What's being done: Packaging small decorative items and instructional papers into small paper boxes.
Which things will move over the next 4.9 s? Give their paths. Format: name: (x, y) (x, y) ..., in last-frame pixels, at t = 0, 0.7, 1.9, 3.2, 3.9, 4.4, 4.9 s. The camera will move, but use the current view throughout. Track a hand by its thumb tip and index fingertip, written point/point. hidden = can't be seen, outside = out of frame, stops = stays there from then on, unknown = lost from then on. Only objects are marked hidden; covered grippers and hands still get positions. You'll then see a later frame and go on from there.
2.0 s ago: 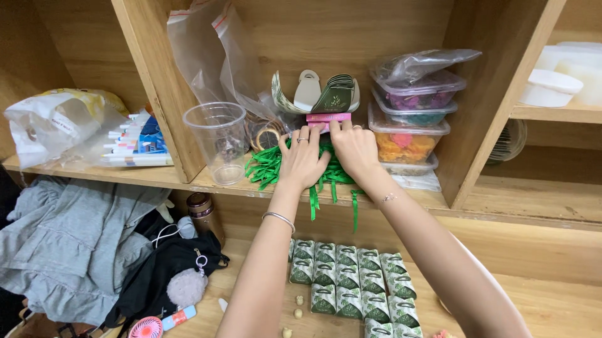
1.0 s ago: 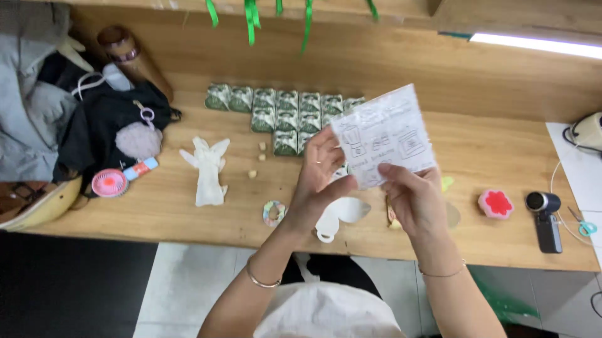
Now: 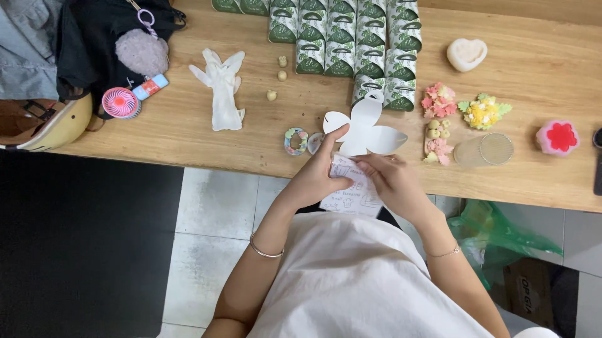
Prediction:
small printed translucent plastic bag: (352, 189) (352, 185) (321, 190) (264, 159) (284, 92) (292, 93) (297, 95)
blue ring ornament with flowers: (296, 141) (296, 141) (296, 141) (336, 47) (479, 67) (486, 75) (450, 69)
left hand: (351, 184)/(349, 127) (344, 146)/(351, 150) (318, 224)/(325, 168) (277, 180)/(261, 134) (304, 121)/(284, 70) (314, 123)/(294, 73) (318, 125)/(297, 75)
right hand: (360, 169)/(354, 159) (359, 169)/(366, 153) (327, 218)/(320, 209) (322, 78)/(349, 17) (493, 106)/(467, 10) (536, 90)/(485, 22) (480, 96)/(491, 6)

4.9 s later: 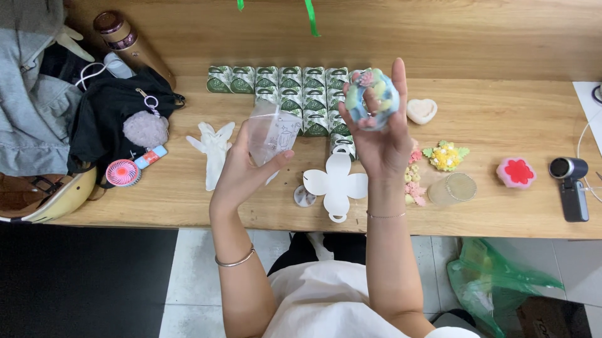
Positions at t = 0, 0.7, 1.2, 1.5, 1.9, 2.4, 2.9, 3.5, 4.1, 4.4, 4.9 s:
small printed translucent plastic bag: (274, 134) (277, 135) (278, 136) (278, 136) (279, 137) (279, 138) (280, 139) stops
blue ring ornament with flowers: (371, 99) (355, 97) (380, 86) (390, 79) (390, 79) (387, 77) (384, 84) (381, 94) (378, 92) (376, 91) (387, 93)
left hand: (292, 155)/(273, 121) (294, 155)/(275, 119) (295, 156)/(275, 122) (295, 156)/(274, 122) (296, 156)/(275, 123) (296, 157)/(276, 123) (297, 158)/(277, 124) (299, 160)/(279, 126) (300, 160)/(279, 128) stops
right hand: (401, 117)/(398, 63) (359, 99)/(373, 82) (420, 90)/(367, 80) (425, 95)/(363, 78) (424, 94)/(377, 73) (418, 96)/(362, 70) (402, 98)/(375, 79) (358, 103)/(396, 79) (348, 110)/(408, 71) (368, 118)/(388, 73) (421, 100)/(395, 65)

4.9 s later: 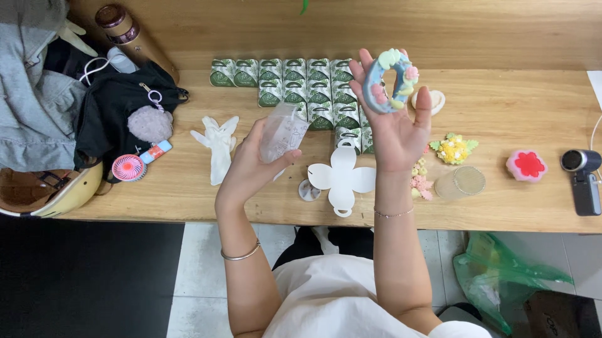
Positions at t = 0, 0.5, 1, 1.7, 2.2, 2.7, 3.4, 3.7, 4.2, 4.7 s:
small printed translucent plastic bag: (284, 133) (287, 137) (298, 138) (297, 140) (302, 135) (298, 121) (313, 135) (324, 126) (305, 125) (304, 128)
blue ring ornament with flowers: (390, 81) (359, 91) (327, 109) (303, 129) (303, 130) (305, 120) (308, 133) (312, 127) (297, 128) (298, 129)
left hand: (300, 154)/(282, 122) (307, 161)/(283, 111) (314, 166)/(289, 106) (313, 167)/(289, 101) (323, 168)/(286, 93) (271, 122)/(277, 109) (313, 144)/(301, 109) (331, 136)/(299, 90) (316, 144)/(289, 100) (315, 143)/(298, 108)
right hand: (426, 88)/(399, 51) (381, 94)/(378, 59) (332, 117)/(345, 87) (315, 135)/(308, 108) (331, 117)/(321, 102) (338, 112)/(334, 93) (331, 122)/(335, 115) (343, 104)/(348, 100) (333, 132)/(343, 114) (324, 135)/(340, 109)

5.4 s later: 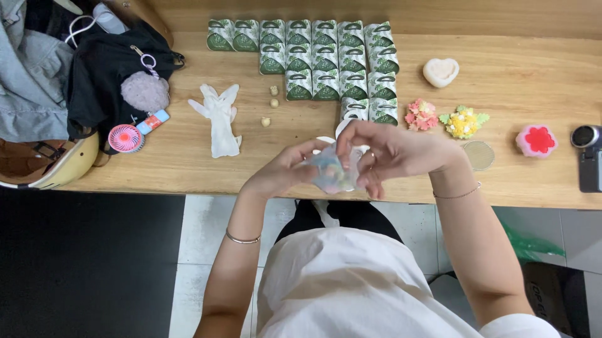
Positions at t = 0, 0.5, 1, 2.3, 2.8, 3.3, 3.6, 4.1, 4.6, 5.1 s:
small printed translucent plastic bag: (334, 170) (345, 178) (342, 177) (349, 164) (355, 163) (361, 159) (358, 172) (347, 158) (348, 148) (343, 146)
blue ring ornament with flowers: (328, 173) (335, 184) (336, 185) (347, 169) (352, 171) (359, 168) (357, 174) (348, 161) (348, 150) (343, 148)
left hand: (310, 166)/(333, 148) (343, 187)/(349, 173) (339, 183)/(345, 166) (348, 181)/(350, 148) (354, 180)/(354, 154) (357, 179)/(354, 151) (358, 181)/(351, 160) (347, 160)/(341, 153) (330, 183)/(339, 160) (334, 175)/(342, 163)
right hand: (363, 180)/(345, 154) (368, 161)/(365, 139) (355, 148)/(351, 128) (369, 148)/(361, 145) (375, 146)/(370, 148) (375, 150)/(372, 147) (377, 159)/(377, 151) (366, 156)/(360, 147) (349, 142)/(349, 141) (348, 137)/(356, 128)

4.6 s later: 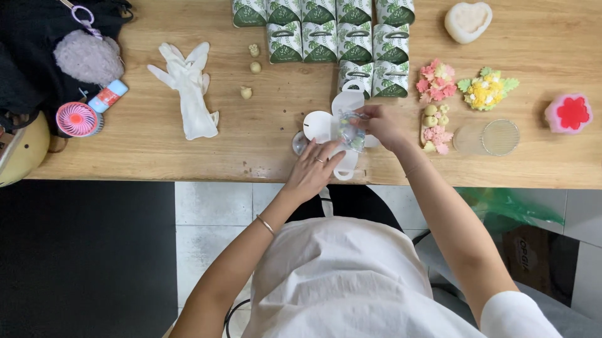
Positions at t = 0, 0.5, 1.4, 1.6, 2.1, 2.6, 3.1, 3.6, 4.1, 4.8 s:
green and white folding paper box: (345, 131) (343, 134) (345, 143) (344, 143) (345, 142) (346, 145) (344, 146) (346, 147) stops
left hand: (329, 174)/(340, 149) (334, 162)/(343, 148) (347, 149)/(334, 145) (345, 146)/(333, 144) (329, 143)/(316, 114) (338, 143)/(337, 130) (341, 145)/(337, 129) (344, 146)/(350, 138) (344, 141)/(341, 135) (348, 145)/(347, 138)
right hand: (352, 121)/(351, 118) (351, 116)/(361, 106) (357, 132)/(360, 131) (355, 135)/(356, 132) (355, 135)/(356, 130) (354, 137)/(352, 131) (352, 142)/(351, 138) (353, 142)/(352, 138) stops

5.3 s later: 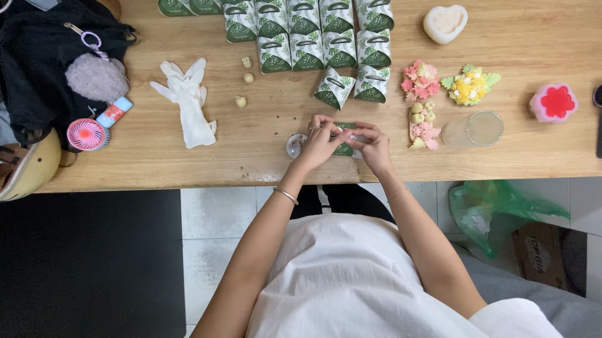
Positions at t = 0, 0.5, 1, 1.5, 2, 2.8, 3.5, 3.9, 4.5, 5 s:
green and white folding paper box: (342, 140) (340, 138) (340, 138) (340, 137) (330, 136) (336, 139) (340, 135) (343, 137) (310, 77) (313, 73)
green and white folding paper box: (334, 88) (334, 88) (334, 88) (334, 88) (334, 88) (334, 88) (334, 88) (334, 83) (343, 67) (347, 76)
green and white folding paper box: (372, 84) (372, 84) (372, 84) (372, 84) (372, 84) (372, 84) (372, 84) (372, 84) (380, 61) (379, 70)
left hand: (348, 138)/(337, 131) (337, 138)/(335, 131) (337, 137)/(338, 132) (335, 137)/(336, 133) (338, 148)/(332, 122) (333, 136)/(330, 137) (339, 139)/(331, 115) (344, 149)/(340, 131) (310, 92)/(302, 77) (312, 87)/(297, 58)
right hand: (348, 140)/(348, 130) (380, 133)/(390, 122) (351, 141)/(355, 128) (344, 145)/(347, 131) (336, 146)/(338, 134) (339, 138)/(342, 134) (346, 112)/(349, 106) (346, 83)/(344, 77) (357, 69)/(360, 53) (365, 88)/(398, 65)

